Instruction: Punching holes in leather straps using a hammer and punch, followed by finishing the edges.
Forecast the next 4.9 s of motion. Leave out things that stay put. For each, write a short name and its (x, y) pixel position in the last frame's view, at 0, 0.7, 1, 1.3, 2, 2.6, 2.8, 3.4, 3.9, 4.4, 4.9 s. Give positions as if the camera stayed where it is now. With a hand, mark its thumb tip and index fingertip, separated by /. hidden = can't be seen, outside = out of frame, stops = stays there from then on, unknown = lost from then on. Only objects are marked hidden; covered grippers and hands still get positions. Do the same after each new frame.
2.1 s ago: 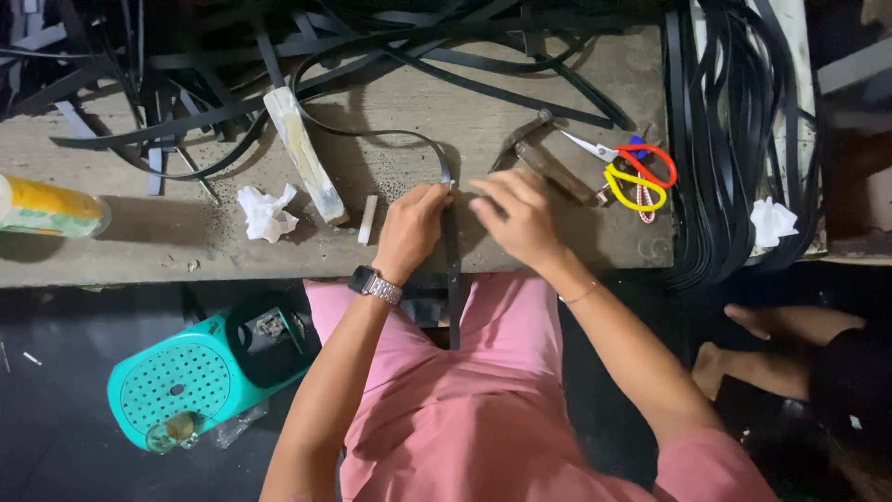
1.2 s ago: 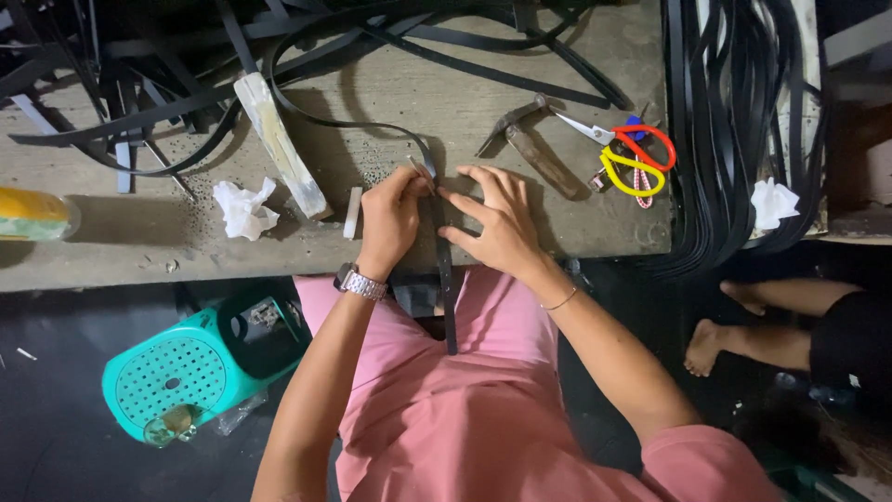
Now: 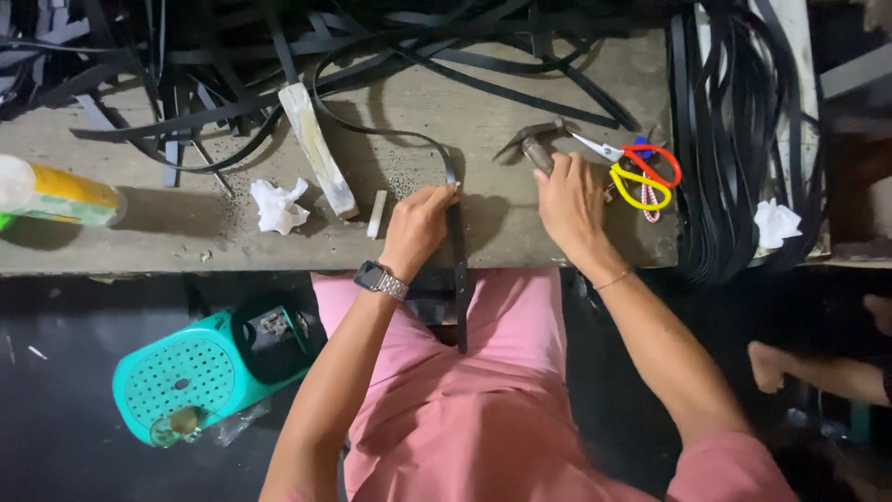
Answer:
wooden-handled hammer: (542, 158) (505, 179) (546, 155) (548, 164) (548, 164) (548, 164) (545, 163) (545, 174) (549, 151) (552, 158) (552, 158)
thin metal hole punch: (456, 187) (456, 188) (456, 186) (455, 183) (437, 174) (444, 178) (450, 182) (454, 185) (447, 178) (432, 177) (436, 175)
left hand: (450, 197)/(453, 197) (444, 196)/(453, 199) (448, 193)/(453, 195) (450, 191)/(455, 196) (441, 181)/(448, 187) (443, 188)/(452, 190) (445, 190)/(452, 195) (447, 194)/(452, 194) (447, 188)/(452, 194) (425, 166)/(436, 175) (439, 178)/(446, 187)
right hand: (535, 176)/(555, 158) (501, 206)/(513, 199) (538, 166)/(555, 147) (463, 201)/(464, 179) (456, 224)/(465, 201) (476, 199)/(479, 182) (542, 180)/(558, 162) (549, 199)/(539, 191) (542, 165)/(560, 152) (457, 216)/(459, 187) (454, 231)/(462, 203)

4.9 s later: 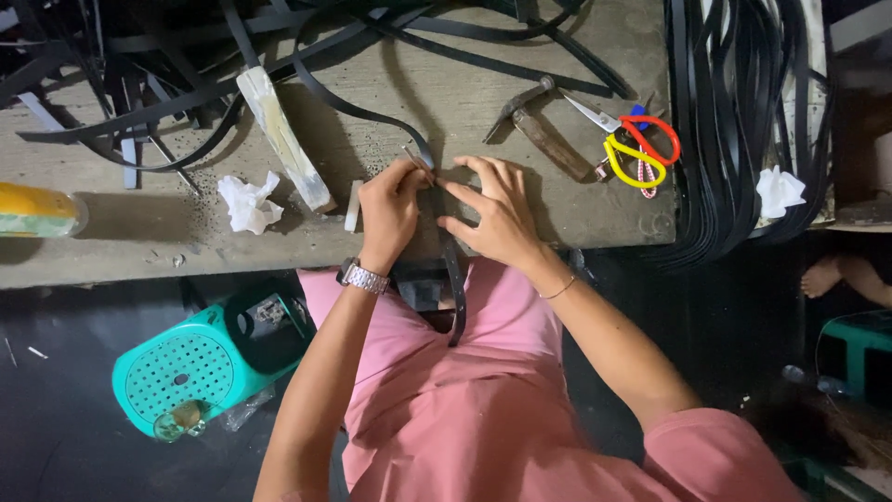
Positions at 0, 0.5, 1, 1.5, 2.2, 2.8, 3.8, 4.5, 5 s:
wooden-handled hammer: (541, 137) (541, 137) (534, 129) (493, 152) (524, 124) (539, 135) (539, 135) (539, 130) (564, 177)
black leather strap: (426, 155) (427, 156) (424, 152) (423, 148) (424, 148) (430, 156) (472, 159) stops
thin metal hole punch: (417, 162) (419, 163) (430, 169) (432, 170) (428, 168) (418, 166) (471, 163) (481, 177) (481, 184)
left hand: (420, 165)/(428, 174) (420, 169)/(427, 178) (426, 178)/(432, 182) (426, 179)/(432, 187) (425, 176)/(433, 181) (423, 169)/(432, 171) (467, 176)/(472, 177) (465, 187)/(470, 188) (463, 189)/(470, 193)
right hand: (440, 219)/(448, 189) (442, 221)/(451, 191) (531, 145)/(550, 125) (494, 182)/(496, 156) (511, 151)/(514, 124) (446, 224)/(450, 193) (476, 231)/(489, 194) (547, 154)/(560, 129) (577, 213)/(580, 196)

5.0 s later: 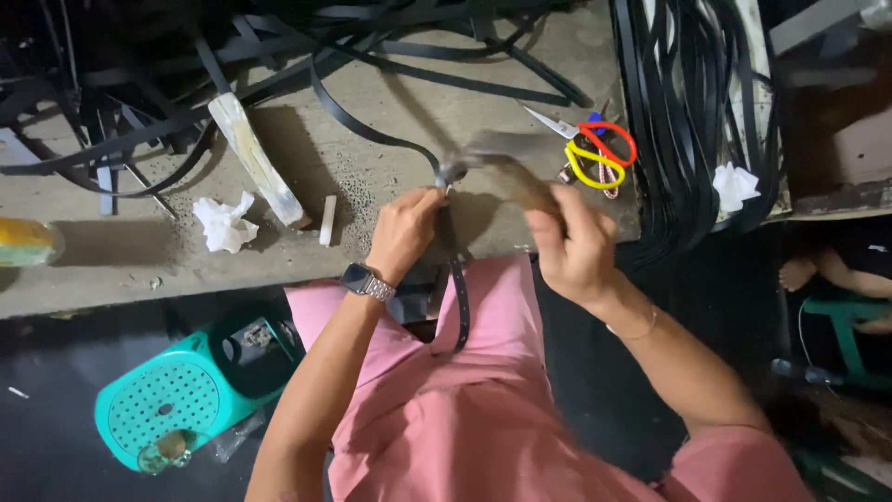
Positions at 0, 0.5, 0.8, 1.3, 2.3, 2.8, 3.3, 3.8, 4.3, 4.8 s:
wooden-handled hammer: (519, 179) (530, 153) (521, 161) stops
black leather strap: (435, 167) (441, 172) (440, 171) (434, 189) (423, 217) (425, 228) (428, 226) (430, 223) (430, 222) (435, 217)
thin metal hole punch: (446, 191) (450, 190) (447, 189) (387, 189) (382, 199) stops
left hand: (433, 199)/(440, 202) (441, 199)/(440, 205) (440, 198)/(441, 201) (395, 206)/(385, 217) (434, 243)/(441, 230) (406, 213)/(418, 198) (393, 199)/(407, 184) (400, 196)/(412, 181) (398, 194)/(411, 177) (419, 189)/(419, 187)
right hand: (535, 211)/(537, 196) (531, 177)/(548, 161) (458, 211)/(464, 189) (445, 218)/(449, 199) (456, 290)/(480, 227) (485, 312)/(477, 261) (502, 318)/(495, 268) (505, 322)/(498, 281) (502, 320)/(495, 279) (492, 314)/(473, 327)

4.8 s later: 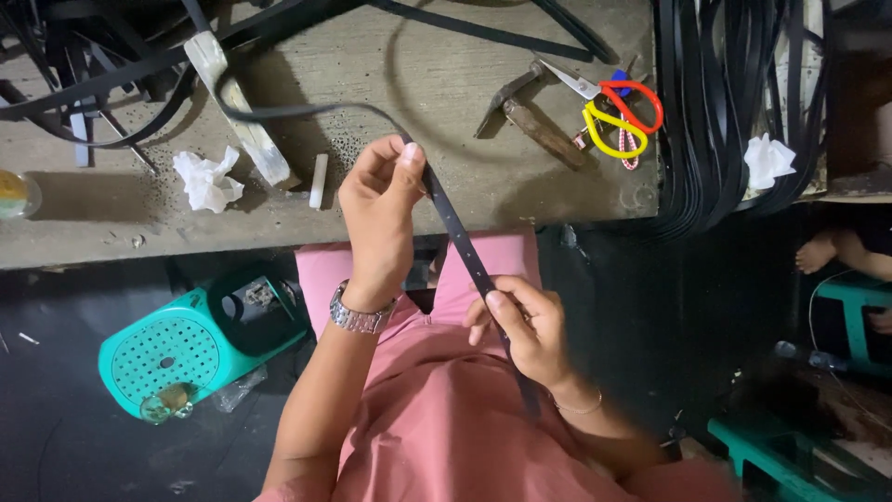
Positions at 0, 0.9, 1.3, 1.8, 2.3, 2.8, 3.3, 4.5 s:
black leather strap: (431, 184) (431, 154) (434, 144) (434, 138) (435, 139) (435, 137) (435, 139) (435, 152)
thin metal hole punch: (375, 161) (375, 161) (375, 161) (374, 159) (378, 174) (389, 185) (388, 152) (436, 176)
left hand: (413, 151)/(415, 149) (417, 155)/(422, 140) (429, 180)/(437, 173) (374, 182)/(366, 177) (364, 184)/(393, 177) (382, 180)/(403, 181) (401, 156)/(408, 157) (428, 182)/(435, 190)
right hand: (488, 293)/(467, 305) (448, 226)/(441, 239) (443, 205)/(449, 178) (432, 211)/(431, 156) (431, 214)/(431, 157) (431, 212)/(432, 156) (431, 215)/(437, 152) (523, 144)/(544, 116)

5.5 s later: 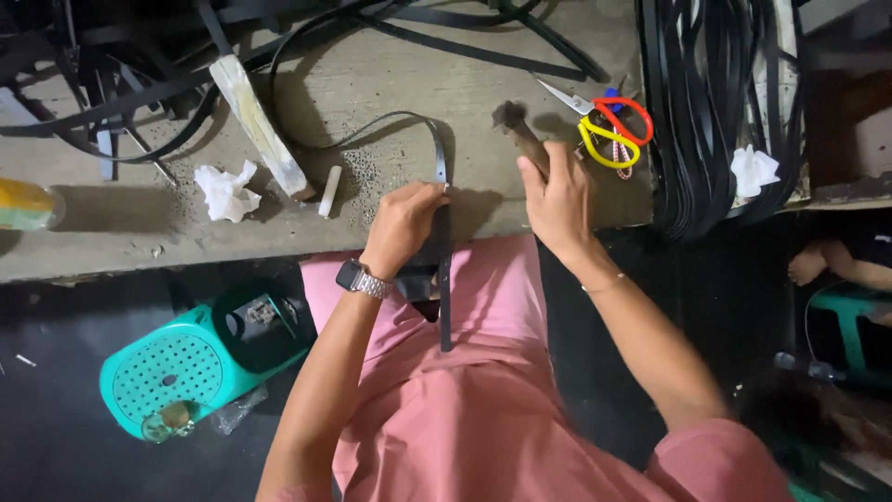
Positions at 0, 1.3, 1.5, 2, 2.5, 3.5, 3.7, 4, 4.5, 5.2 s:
black leather strap: (442, 166) (465, 169) (469, 171) (396, 192) (394, 197) (417, 171) (439, 160) (470, 148) (492, 86) (518, 135)
thin metal hole punch: (446, 188) (395, 191) stops
left hand: (437, 194)/(448, 196) (451, 223)/(457, 207) (453, 227)/(457, 210) (442, 238)/(461, 216) (434, 239)/(461, 220) (375, 146)/(399, 131) (419, 143)/(438, 127) (524, 175)/(520, 170) (534, 129)/(545, 121) (505, 125)/(487, 124)
right hand: (521, 160)/(541, 145) (471, 216)/(470, 204) (473, 220)/(472, 210) (465, 245)/(470, 226) (490, 264)/(480, 242) (540, 261)/(528, 242) (548, 257)/(534, 235) (519, 240)/(509, 217) (537, 227)/(515, 237) (612, 171)/(597, 189)

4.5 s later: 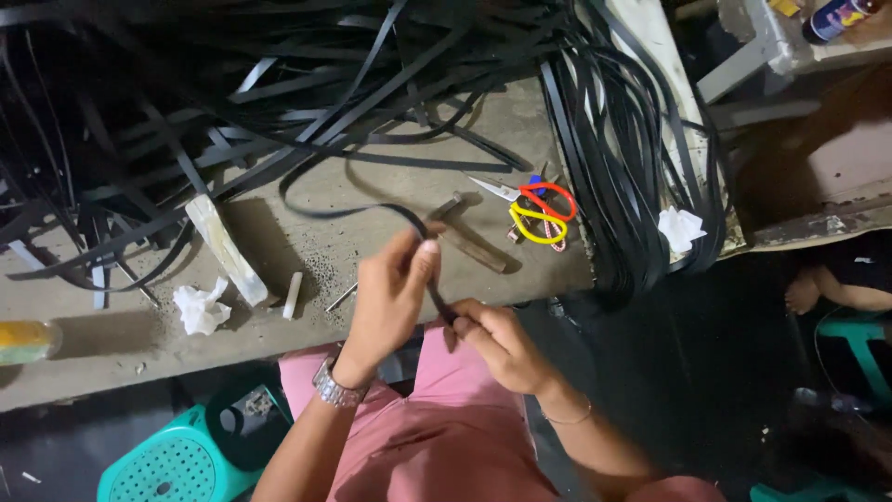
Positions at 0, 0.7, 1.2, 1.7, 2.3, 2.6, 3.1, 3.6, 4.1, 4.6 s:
black leather strap: (397, 211) (435, 240) (332, 82) hidden hidden hidden hidden hidden hidden hidden
thin metal hole punch: (343, 297) (343, 297) (343, 297) (343, 297) (337, 308) (319, 351) (335, 347) (410, 329) (384, 362) (359, 366)
left hand: (432, 243)/(446, 232) (423, 233)/(411, 231) outside unknown
right hand: (457, 319)/(439, 330) (516, 263)/(509, 278) (710, 87)/(714, 130) (389, 173)/(400, 180) (350, 307)/(350, 305) (335, 357)/(332, 355) (360, 358)/(358, 350) (417, 346)/(420, 342) (392, 369)/(380, 371) (371, 382)/(362, 383)

